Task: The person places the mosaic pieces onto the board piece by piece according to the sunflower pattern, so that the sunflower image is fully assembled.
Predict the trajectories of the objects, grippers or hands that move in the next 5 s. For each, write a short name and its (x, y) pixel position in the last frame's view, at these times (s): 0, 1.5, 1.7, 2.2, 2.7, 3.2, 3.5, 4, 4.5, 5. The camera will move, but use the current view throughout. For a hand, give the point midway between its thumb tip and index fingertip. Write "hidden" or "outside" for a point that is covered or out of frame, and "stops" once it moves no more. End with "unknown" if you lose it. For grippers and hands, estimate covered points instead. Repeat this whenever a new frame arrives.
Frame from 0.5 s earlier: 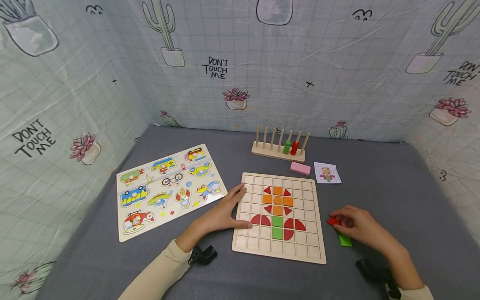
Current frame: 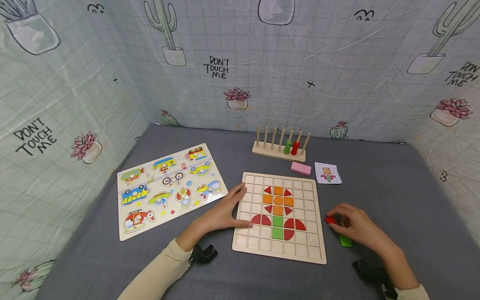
red quarter-circle mosaic piece: (330, 220) (274, 234) (274, 235) (268, 231) stops
right hand: (327, 222) (272, 240) (272, 240) (265, 237) (265, 236) (284, 233) (300, 233) (327, 235) (340, 241) (338, 242)

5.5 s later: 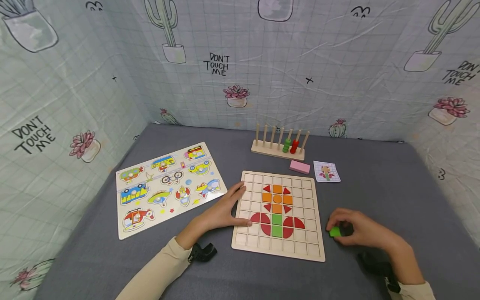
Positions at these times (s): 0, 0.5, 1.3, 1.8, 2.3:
green square mosaic piece: (335, 232) (317, 235) (286, 244) (280, 244) hidden
right hand: (329, 237) (311, 241) (282, 252) (276, 250) unknown

